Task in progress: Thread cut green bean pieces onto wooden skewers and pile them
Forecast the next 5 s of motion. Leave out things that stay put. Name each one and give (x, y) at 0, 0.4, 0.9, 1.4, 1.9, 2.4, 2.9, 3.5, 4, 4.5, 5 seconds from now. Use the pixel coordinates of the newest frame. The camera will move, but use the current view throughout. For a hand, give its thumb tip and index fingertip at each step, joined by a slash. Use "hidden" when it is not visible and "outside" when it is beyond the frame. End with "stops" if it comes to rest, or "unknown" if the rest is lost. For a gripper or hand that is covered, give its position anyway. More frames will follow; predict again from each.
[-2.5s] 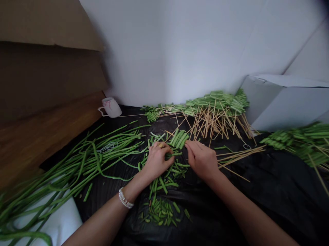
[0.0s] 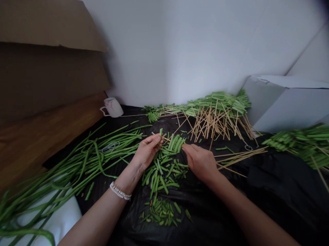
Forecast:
cut green bean piece: (160, 135) (161, 135) (161, 135) (161, 135) (162, 134) (164, 137) (165, 138) (169, 140) (175, 136) (172, 138) (169, 141)
cut green bean piece: hidden hidden hidden hidden hidden hidden hidden hidden hidden (166, 148) (159, 138)
left hand: (161, 138)/(161, 135) (161, 138)/(161, 135) (161, 138)/(160, 135) (162, 138)/(160, 136) (162, 139)/(160, 136) (164, 140)/(164, 140) (165, 140)/(166, 142) (169, 143)/(167, 144) (166, 145)/(166, 144) (165, 151)/(168, 149) (161, 139)/(161, 138)

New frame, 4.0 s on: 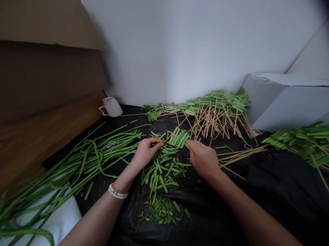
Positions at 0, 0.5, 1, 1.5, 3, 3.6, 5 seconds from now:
wooden skewer with green bean pieces: (179, 139) (177, 141) (176, 142) (174, 144) (174, 145) stops
cut green bean piece: (174, 135) (172, 137) (169, 140) (168, 141) hidden hidden hidden
cut green bean piece: hidden (166, 147) (159, 137) (159, 137) (163, 137) (163, 138) hidden
left hand: (166, 144)/(165, 143) (165, 150)/(168, 148) (160, 138)/(160, 137) (160, 138)/(160, 136) (163, 139)/(163, 141) (164, 140)/(164, 141) (166, 146)/(165, 138)
right hand: (189, 147)/(184, 145) (188, 148)/(184, 146) (186, 150)/(182, 148) (185, 151)/(181, 151) (184, 152)/(180, 156) (185, 152)/(180, 154) (182, 155)/(179, 155)

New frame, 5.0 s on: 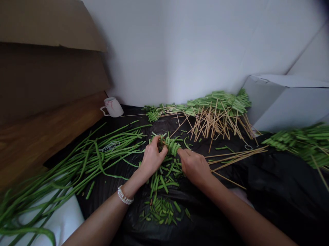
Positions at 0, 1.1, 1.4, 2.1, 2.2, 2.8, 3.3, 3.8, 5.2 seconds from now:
wooden skewer with green bean pieces: (173, 147) (171, 150) (169, 151) stops
cut green bean piece: hidden (159, 144) (156, 144) (155, 145) (155, 146) (152, 146) (154, 145) (154, 147) (153, 151)
left hand: (166, 147)/(166, 138) (168, 148)/(166, 138) (165, 149)/(166, 137) (168, 152)/(169, 141) (168, 153)/(170, 141) (167, 155)/(170, 141) (167, 152)/(169, 141) (158, 135)/(165, 143) (159, 135)/(162, 149)
right hand: (182, 156)/(179, 155) (180, 156)/(178, 158) (179, 157)/(176, 159) (179, 157)/(175, 158) (179, 158)/(175, 160) (178, 159)/(172, 160) (179, 157)/(174, 158) (179, 157)/(175, 157) (178, 158)/(173, 159)

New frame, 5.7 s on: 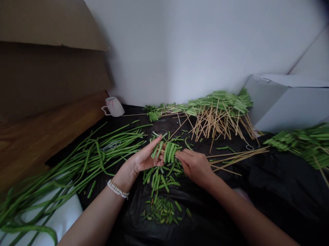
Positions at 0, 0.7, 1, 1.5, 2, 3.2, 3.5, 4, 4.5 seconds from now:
wooden skewer with green bean pieces: (169, 152) (169, 152) (169, 152) (169, 150) (170, 147) (165, 152) (171, 144) stops
left hand: (162, 137)/(166, 148) (162, 136)/(166, 148) (164, 138)/(167, 148) (164, 140)/(169, 147) (165, 144)/(171, 148) (152, 133)/(171, 150) (159, 135)/(167, 133) (176, 147)/(173, 154) (176, 149)/(174, 146)
right hand: (180, 157)/(176, 158) (180, 157)/(175, 158) (179, 158)/(175, 159) (180, 156)/(176, 157) (182, 156)/(175, 154) (180, 159)/(172, 157) (185, 153)/(178, 150) (188, 149)/(182, 143) (182, 152)/(177, 150)

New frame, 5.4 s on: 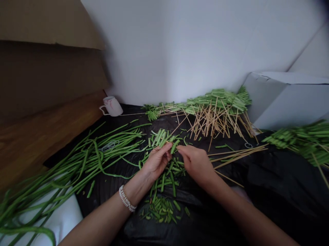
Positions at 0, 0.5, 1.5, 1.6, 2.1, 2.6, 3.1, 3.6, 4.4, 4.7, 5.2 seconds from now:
wooden skewer with green bean pieces: (168, 141) (166, 141) (166, 140) (166, 140) (167, 142) (166, 139) (148, 128) (203, 78) (211, 101) (211, 101) hidden
left hand: (172, 144)/(168, 145) (171, 143)/(167, 146) (169, 142)/(169, 144) (169, 142)/(168, 143) (159, 136)/(160, 138) (170, 145)/(168, 142) (150, 132)/(149, 132) (144, 129)/(150, 128) (161, 137)/(165, 138) (166, 142)/(169, 143) (167, 143)/(169, 145)
right hand: (182, 152)/(175, 151) (178, 152)/(173, 153) (181, 152)/(173, 151) (182, 152)/(174, 149) (185, 153)/(176, 149) (183, 152)/(175, 149) (190, 149)/(180, 141) (211, 125)/(207, 127) (216, 129)/(210, 122) (208, 147)/(204, 148) (289, 115)/(280, 115)

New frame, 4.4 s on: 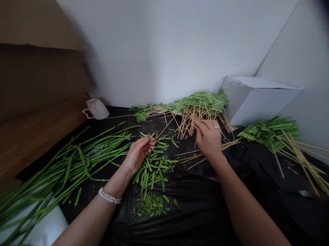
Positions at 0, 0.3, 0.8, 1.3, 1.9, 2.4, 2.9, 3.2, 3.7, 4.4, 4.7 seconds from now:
pile of cut green bean pieces: (154, 167) (154, 167) (154, 167) (154, 167) (154, 167) (153, 153) (152, 162) stops
bare wooden skewer: hidden hidden (206, 148) (208, 147) (194, 141) (195, 142) (195, 143) (195, 142) (192, 135) (194, 148) (194, 149)
left hand: (149, 139)/(153, 140) (154, 143)/(157, 144) (156, 144)/(158, 146) (157, 145)/(158, 147) (147, 137)/(153, 141) (172, 174)/(177, 173) (163, 154)/(167, 152) (151, 137)/(155, 137) (154, 142)/(156, 141) (154, 136)/(155, 135) (154, 136)/(156, 135)
right hand: (198, 129)/(193, 124) (192, 146)/(189, 146) (250, 116)/(245, 116) (193, 155)/(191, 156) (182, 143)/(176, 143) (182, 146)/(177, 144) (183, 145)/(180, 144) (185, 148)/(176, 141) (174, 145)/(164, 139) (177, 144)/(168, 136) (177, 145)/(167, 137)

